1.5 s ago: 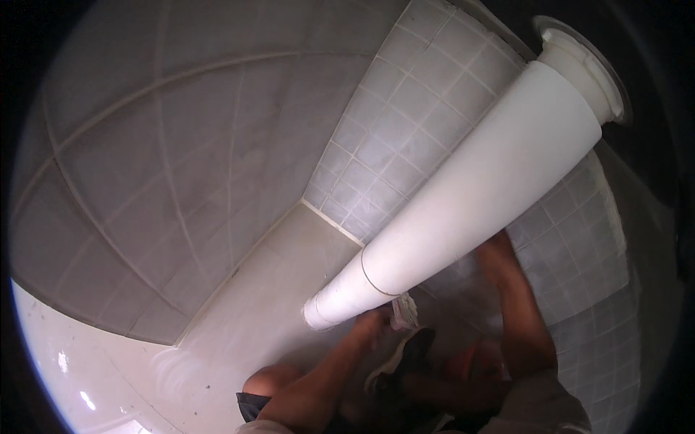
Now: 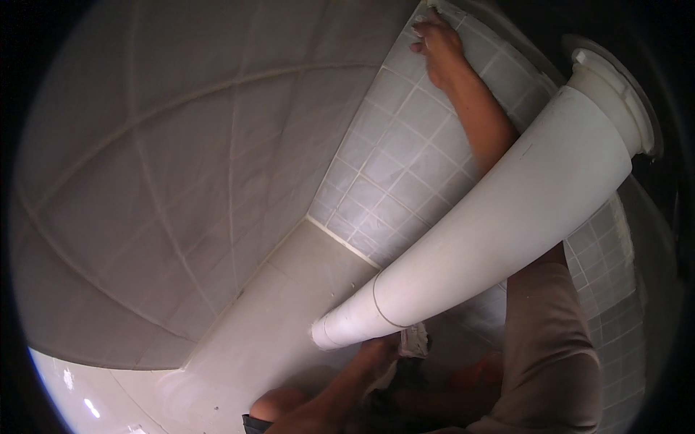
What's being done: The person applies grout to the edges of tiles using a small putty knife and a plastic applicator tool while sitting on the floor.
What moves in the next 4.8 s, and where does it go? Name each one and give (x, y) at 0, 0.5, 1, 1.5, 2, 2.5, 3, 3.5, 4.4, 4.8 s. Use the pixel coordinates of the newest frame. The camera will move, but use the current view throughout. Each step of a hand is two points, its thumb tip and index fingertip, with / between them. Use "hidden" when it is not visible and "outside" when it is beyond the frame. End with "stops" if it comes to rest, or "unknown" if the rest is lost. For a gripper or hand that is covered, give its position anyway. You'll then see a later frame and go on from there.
left hand: (404, 330)/(409, 319) (399, 334)/(401, 321) (401, 331)/(405, 320) (394, 333)/(397, 320) (404, 330)/(407, 318) (401, 333)/(402, 319) (400, 331)/(402, 319) (404, 335)/(408, 321) (414, 333)/(424, 322) (407, 325)/(411, 315)
right hand: (416, 25)/(423, 13) (415, 5)/outside (413, 9)/(418, 4) (398, 7)/outside (438, 42)/(440, 13) (426, 36)/(423, 14) (428, 10)/(426, 2) (428, 5)/outside (438, 337)/(431, 315) (447, 330)/(442, 317)

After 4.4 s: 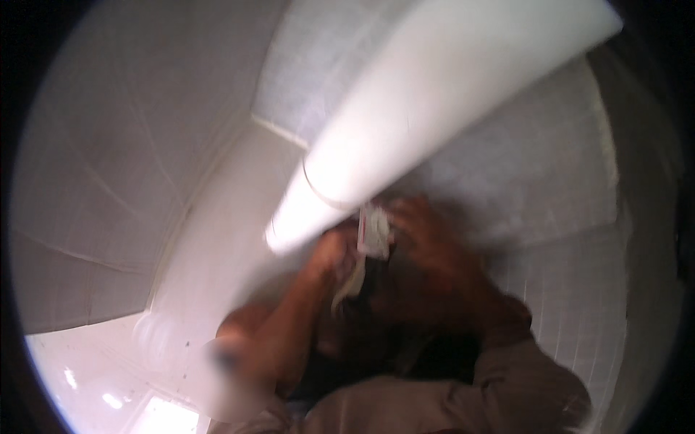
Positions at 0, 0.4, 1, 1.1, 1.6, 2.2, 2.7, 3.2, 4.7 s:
pink plastic grout applicator: (374, 231) (368, 230) (370, 238) (372, 240) (375, 240) (370, 244) (373, 246) (382, 240) (376, 245)
left hand: (367, 231)/(379, 218) (361, 223)/(365, 213) (351, 215)/(359, 214) (352, 215)/(361, 213) (361, 225)/(366, 217) (355, 225)/(359, 218) (362, 239)/(361, 224) (373, 235)/(378, 220) (361, 233)/(366, 222)
right hand: (396, 235)/(385, 210) (407, 228)/(400, 213) outside unknown

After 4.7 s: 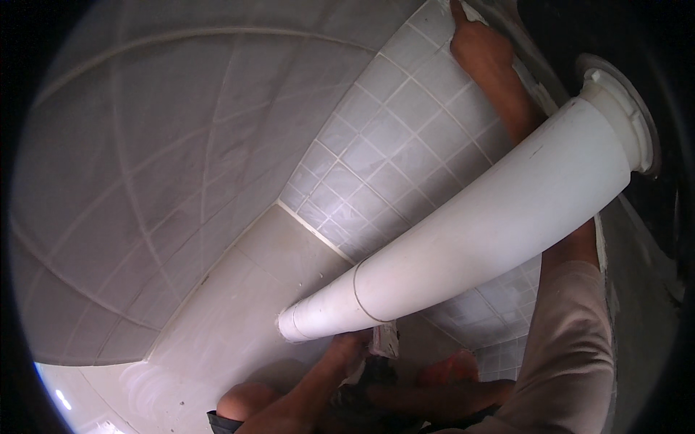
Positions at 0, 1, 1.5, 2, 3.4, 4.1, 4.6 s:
right hand: (470, 39)/(465, 11) (471, 34)/(461, 1) (499, 64)/(490, 32) (469, 30)/outside (474, 35)/(458, 3) (495, 56)/(484, 28) (451, 293)/(445, 277)

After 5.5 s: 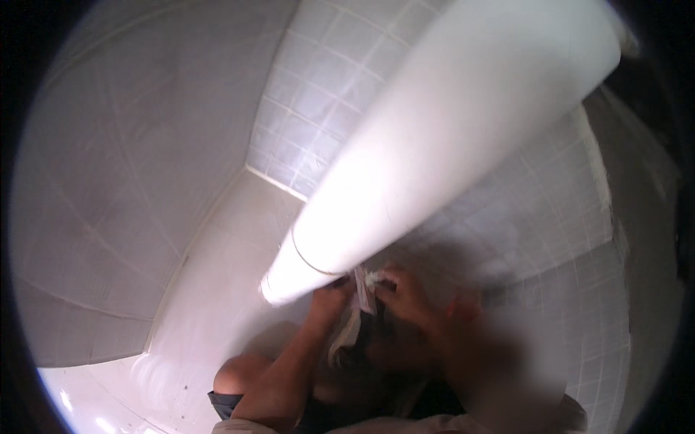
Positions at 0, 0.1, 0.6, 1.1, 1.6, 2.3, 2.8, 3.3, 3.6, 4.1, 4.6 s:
left hand: (356, 280)/(356, 276) (355, 279)/(353, 273) (359, 278)/(358, 268) (360, 287)/(358, 271) (358, 289)/(354, 271) (361, 291)/(359, 274) (361, 288)/(356, 274) (361, 294)/(358, 277) (355, 278)/(367, 267) (358, 282)/(370, 273) (350, 282)/(357, 275)
right hand: (375, 287)/(376, 277) (375, 289)/(376, 280) (481, 59)/(492, 46) outside (451, 10)/(460, 10) outside outside (405, 9)/outside (409, 228)/(408, 220) (388, 295)/(384, 268) (374, 311)/(365, 278)

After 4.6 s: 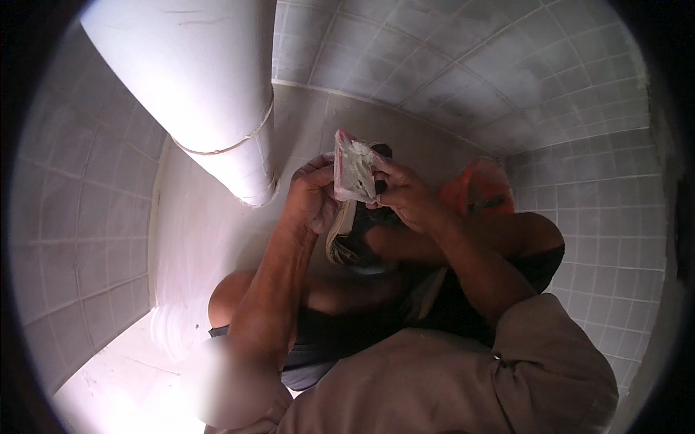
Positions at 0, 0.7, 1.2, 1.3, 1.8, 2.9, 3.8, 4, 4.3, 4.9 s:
pink plastic grout applicator: (354, 168) (348, 170) (337, 161) (341, 160) (349, 163) (341, 179) (328, 161) (329, 160) (326, 164) (339, 159)
left hand: (339, 166)/(348, 156) (328, 165)/(339, 156) (322, 156)/(337, 147) (327, 156)/(343, 145) (333, 158)/(350, 148) (329, 162)/(349, 154) (310, 154)/(326, 147) (312, 153)/(328, 145) (311, 154)/(329, 147) (325, 150)/(342, 144)
right hand: (378, 199)/(362, 157) (367, 209)/(350, 167) (379, 210)/(364, 167) (379, 195)/(369, 146) (380, 177)/(360, 140) (375, 181)/(360, 160) unknown

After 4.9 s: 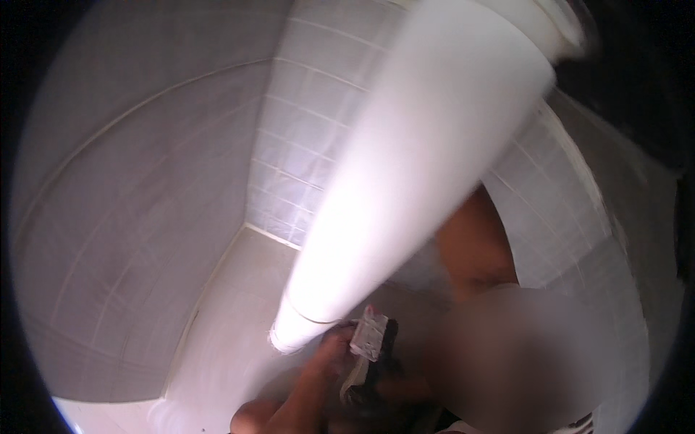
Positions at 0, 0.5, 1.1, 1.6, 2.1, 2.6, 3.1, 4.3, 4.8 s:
pink plastic grout applicator: (369, 333) (374, 342) (376, 348) (372, 347) (377, 345) (369, 345) (372, 342) (371, 343) (362, 333)
right hand: (423, 47)/(444, 31) (416, 45)/(443, 26) (426, 20)/(445, 18) (408, 15)/(433, 5) (425, 35)/(447, 13) (422, 37)/(414, 4) (374, 18)/outside (472, 46)/(461, 21) (495, 75)/(494, 57)

